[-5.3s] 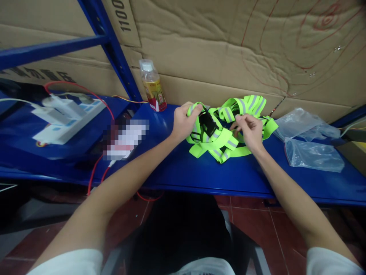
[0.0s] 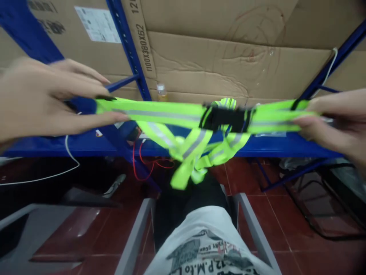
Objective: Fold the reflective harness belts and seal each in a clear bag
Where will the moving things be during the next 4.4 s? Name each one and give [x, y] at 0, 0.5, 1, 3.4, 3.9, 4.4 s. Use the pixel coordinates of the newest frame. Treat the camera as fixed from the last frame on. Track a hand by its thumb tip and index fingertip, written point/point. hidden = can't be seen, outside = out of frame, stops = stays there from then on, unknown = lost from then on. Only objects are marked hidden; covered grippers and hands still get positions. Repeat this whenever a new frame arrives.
neon green reflective harness with black buckle: [209, 130] [208, 119] [203, 113] [200, 108] [208, 83] [226, 87]
right hand: [264, 141]/[273, 143] [260, 121]/[263, 130] unknown

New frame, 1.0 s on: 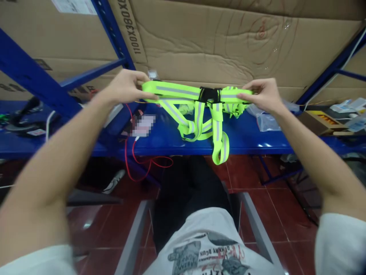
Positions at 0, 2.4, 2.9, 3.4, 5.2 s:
neon green reflective harness with black buckle: [203, 107] [200, 101] [209, 70] [232, 74] [203, 98]
left hand: [160, 101]/[151, 90] [171, 125]/[165, 106] [214, 138]/[210, 122] [226, 174]/[224, 150] [168, 77]/[156, 85]

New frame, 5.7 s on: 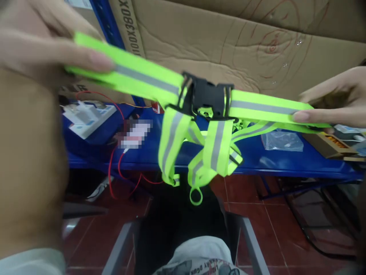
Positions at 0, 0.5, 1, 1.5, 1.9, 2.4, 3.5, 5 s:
neon green reflective harness with black buckle: [208, 127] [208, 134] [196, 135] [197, 140] [198, 142] [202, 143] [200, 146] [200, 146]

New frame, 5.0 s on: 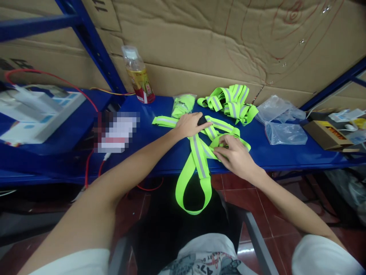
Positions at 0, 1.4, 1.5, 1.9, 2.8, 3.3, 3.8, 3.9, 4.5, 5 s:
left hand: [213, 124]/[201, 123] [214, 125]/[201, 125] [214, 126]/[201, 125] [213, 125]/[201, 124] [213, 127]/[201, 127] [213, 126]/[201, 126] [213, 121]/[200, 124] [213, 121]/[200, 124] [209, 115]/[197, 119] [209, 119]/[197, 121]
right hand: [215, 151]/[215, 153] [245, 162]/[246, 149] [236, 157]/[240, 143] [215, 173]/[214, 156] [226, 152]/[228, 158] [246, 169]/[240, 156] [222, 157]/[226, 157] [217, 154]/[223, 147] [222, 162]/[223, 143] [234, 170]/[232, 154]

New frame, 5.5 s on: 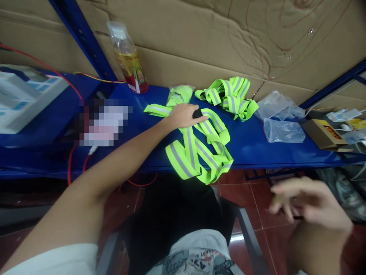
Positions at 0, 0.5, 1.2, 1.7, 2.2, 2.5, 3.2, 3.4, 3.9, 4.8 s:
neon green reflective harness with black buckle: [199, 144] [193, 141] [194, 131] [194, 137] [195, 139] [195, 139] [193, 139] stops
left hand: [208, 118]/[195, 117] [201, 116]/[192, 112] [198, 116]/[192, 108] [200, 117]/[199, 117] [219, 154]/[212, 151] [208, 159]/[203, 160] [214, 149]/[202, 168] [209, 154]/[199, 159] [203, 153]/[201, 154] [205, 148]/[200, 148]
right hand: [292, 201]/[266, 191] [210, 129]/[200, 120] [222, 108]/[229, 112] [210, 116]/[208, 113] [205, 122]/[204, 125] [205, 125]/[202, 123] [210, 118]/[205, 115] [210, 128]/[204, 114] [209, 130]/[206, 123] [209, 120]/[207, 115]

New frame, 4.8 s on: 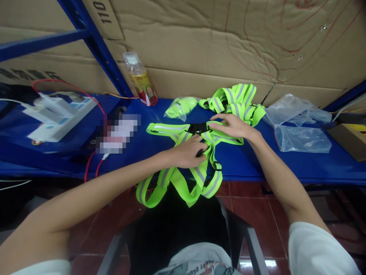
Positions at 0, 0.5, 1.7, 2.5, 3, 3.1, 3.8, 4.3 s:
neon green reflective harness with black buckle: [193, 149] [192, 152] [190, 150] [193, 144] [200, 152] [201, 153] [200, 156] [195, 153]
left hand: [205, 156]/[199, 156] [202, 153]/[196, 156] [210, 155]/[203, 167] [165, 182]/[175, 176] [191, 259]/[202, 225] [185, 228]/[195, 232] [173, 257]/[185, 256] [154, 230]/[168, 226]
right hand: [210, 127]/[209, 122] [215, 143]/[203, 125] [219, 138]/[206, 122] [217, 128]/[208, 116] [215, 128]/[208, 116] [215, 128]/[208, 116] [215, 128]/[208, 117] [218, 132]/[209, 118]

